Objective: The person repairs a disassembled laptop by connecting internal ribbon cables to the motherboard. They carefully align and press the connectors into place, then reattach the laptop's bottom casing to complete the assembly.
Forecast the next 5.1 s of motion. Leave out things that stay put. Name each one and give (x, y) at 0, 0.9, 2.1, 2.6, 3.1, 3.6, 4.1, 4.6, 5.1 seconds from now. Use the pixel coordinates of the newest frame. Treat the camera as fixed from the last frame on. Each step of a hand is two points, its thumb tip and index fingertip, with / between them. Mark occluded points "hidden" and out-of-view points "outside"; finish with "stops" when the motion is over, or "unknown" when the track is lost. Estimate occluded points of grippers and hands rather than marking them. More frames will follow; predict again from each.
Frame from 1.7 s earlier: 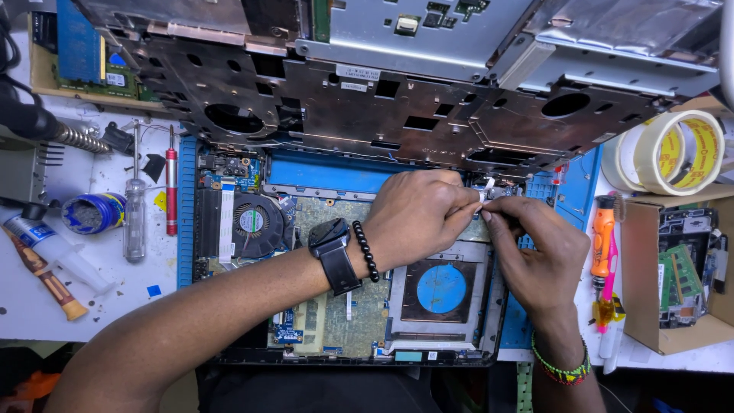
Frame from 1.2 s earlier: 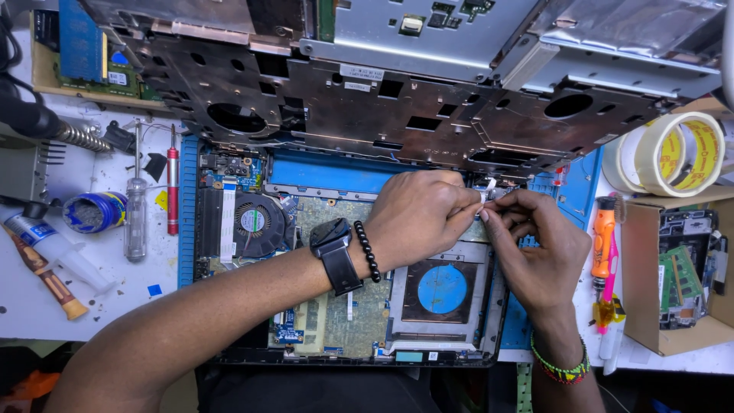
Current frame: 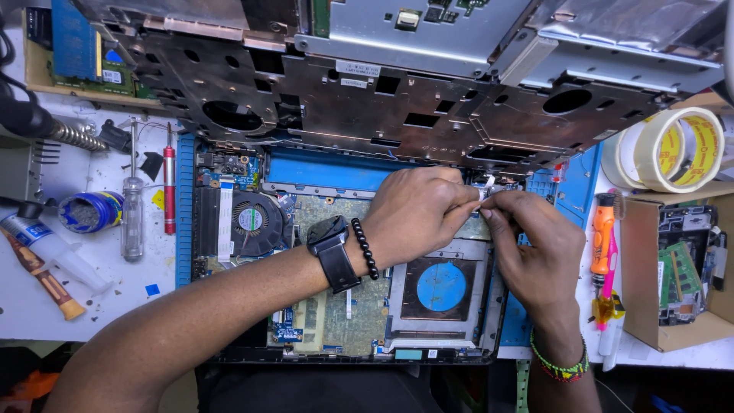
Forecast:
left hand: (469, 201)/(471, 204) (470, 201)/(459, 214) (470, 200)/(451, 221) (470, 200)/(448, 222) (472, 200)/(447, 222) (471, 201)/(452, 221) stops
right hand: (490, 204)/(482, 203) (490, 209)/(481, 207) (486, 211)/(480, 213) (491, 208)/(483, 207) (489, 210)/(483, 209) (486, 207)/(494, 218) (487, 207)/(498, 208) (490, 207)/(482, 205) (490, 208)/(481, 209)

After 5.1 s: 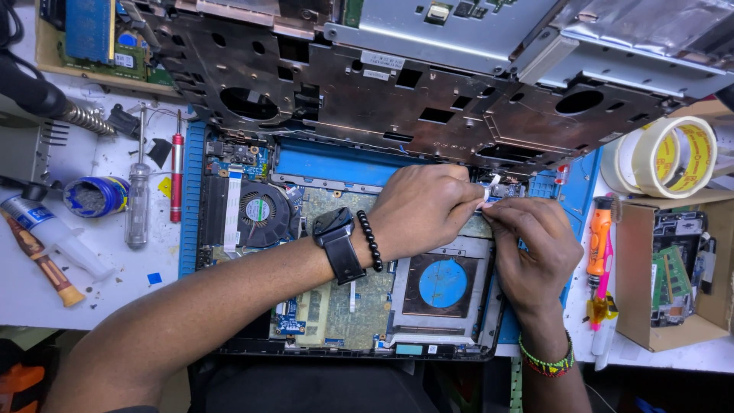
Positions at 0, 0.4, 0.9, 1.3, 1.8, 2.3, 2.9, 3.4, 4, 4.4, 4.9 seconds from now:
right hand: (494, 207)/(486, 207) (495, 206)/(485, 208) (493, 206)/(483, 206) (494, 202)/(483, 203) (494, 200)/(501, 198) (494, 199)/(521, 201) (497, 196)/(522, 203) (494, 194)/(526, 200) (486, 198)/(504, 191) (486, 205)/(510, 202) (485, 208)/(533, 204)

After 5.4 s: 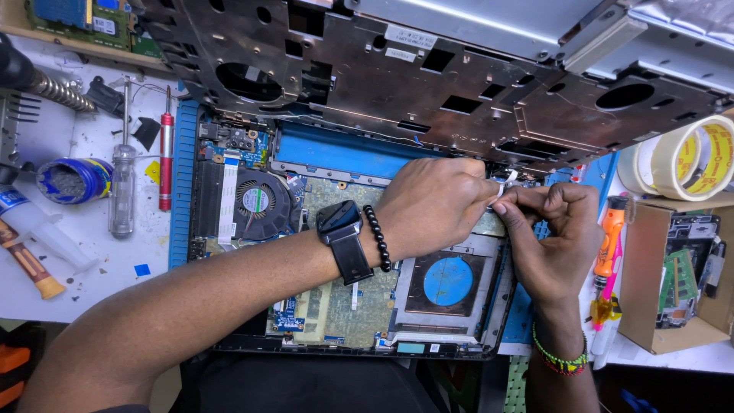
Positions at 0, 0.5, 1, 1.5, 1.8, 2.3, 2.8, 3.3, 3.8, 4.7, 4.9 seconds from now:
right hand: (500, 203)/(545, 207) (497, 202)/(541, 198) (500, 205)/(526, 221) (500, 207)/(508, 216) (499, 205)/(534, 220) (509, 201)/(532, 205) (503, 199)/(527, 200) (500, 206)/(519, 203) (501, 203)/(516, 201) (509, 228)/(499, 210) (507, 227)/(496, 212)

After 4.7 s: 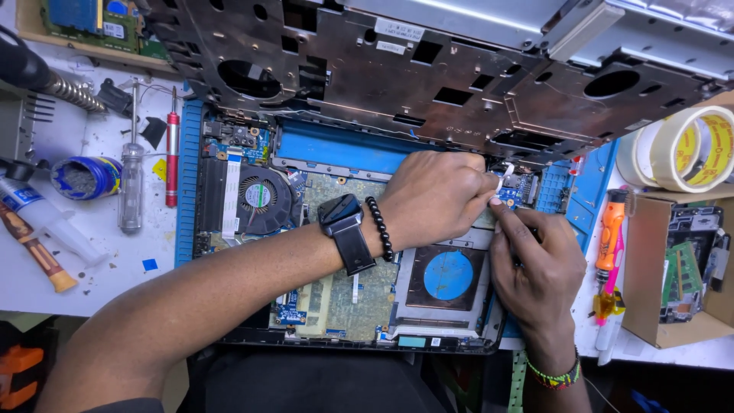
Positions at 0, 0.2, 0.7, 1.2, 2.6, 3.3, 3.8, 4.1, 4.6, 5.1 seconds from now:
left hand: (488, 190)/(474, 203) (487, 190)/(472, 201) (488, 193)/(470, 199) (488, 192)/(467, 204) (490, 191)/(468, 202) (491, 190)/(471, 204) (489, 193)/(467, 207) (492, 193)/(476, 200) (490, 199)/(473, 205) (452, 263)/(453, 257)
right hand: (507, 219)/(497, 202) (505, 218)/(493, 204) (501, 220)/(493, 204) (495, 223)/(490, 202) (503, 223)/(493, 207) (512, 211)/(503, 198) (504, 195)/(505, 196) (509, 193)/(511, 199) (525, 192)/(528, 196) (509, 194)/(504, 189)

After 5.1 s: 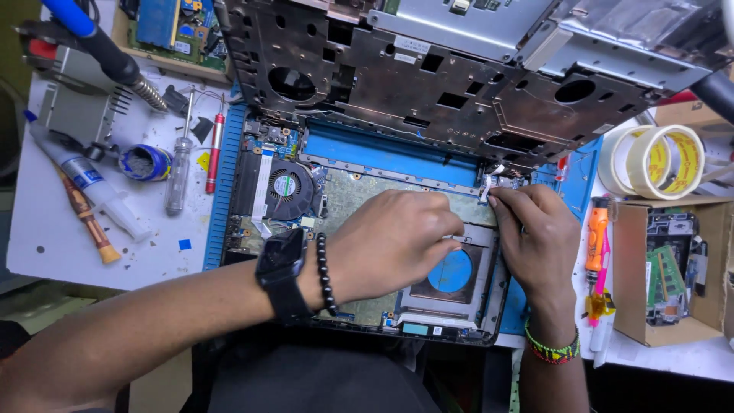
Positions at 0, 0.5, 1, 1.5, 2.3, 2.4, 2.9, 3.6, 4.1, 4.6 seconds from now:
left hand: (449, 240)/(451, 237) (372, 276)/(382, 266) (316, 306)/(323, 287) (270, 302)/(276, 275) (243, 310)/(247, 289) (241, 312)/(245, 290) (232, 312)/(238, 290) (232, 310)/(235, 291) (230, 307)/(234, 290) (223, 311)/(224, 291)
right hand: (499, 191)/(495, 186) (498, 196)/(496, 193) (517, 206)/(507, 197) (521, 212)/(508, 197) (551, 224)/(572, 231) (548, 222)/(565, 236) (527, 232)/(518, 217) (548, 226)/(541, 221) (556, 234)/(586, 226) (558, 229)/(575, 228)

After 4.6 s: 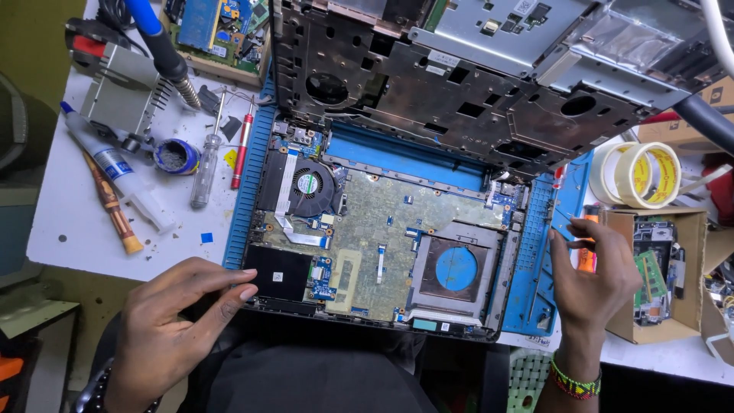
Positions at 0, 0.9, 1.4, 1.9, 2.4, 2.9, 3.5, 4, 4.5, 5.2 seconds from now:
thin metal screwdriver bit: (568, 218) (503, 223) (470, 225) (471, 228) (443, 241) (444, 239) (449, 238) (481, 230) (573, 163) (421, 230)
thin black and white antenna wire: (383, 124) (383, 124) (383, 124) (383, 124) (383, 124) (381, 118) (378, 147) (327, 176) (322, 177) (337, 186)
left hand: (251, 291)/(253, 272) (255, 282)/(256, 265) (292, 285)/(290, 261) (372, 284)/(380, 256) (332, 171)/(323, 130) (341, 119)/(350, 120) (365, 137)/(359, 149) (328, 217)/(337, 207) (325, 224)/(330, 193) (356, 230)/(363, 214)
right hand: (557, 226)/(572, 225) (527, 217)/(540, 218) (485, 223)/(502, 239) (464, 233)/(481, 246) (458, 242)/(471, 240) (459, 243)/(472, 239) (463, 243)/(476, 240) (509, 228)/(522, 232) (565, 171)/(592, 151) (429, 233)/(432, 218)

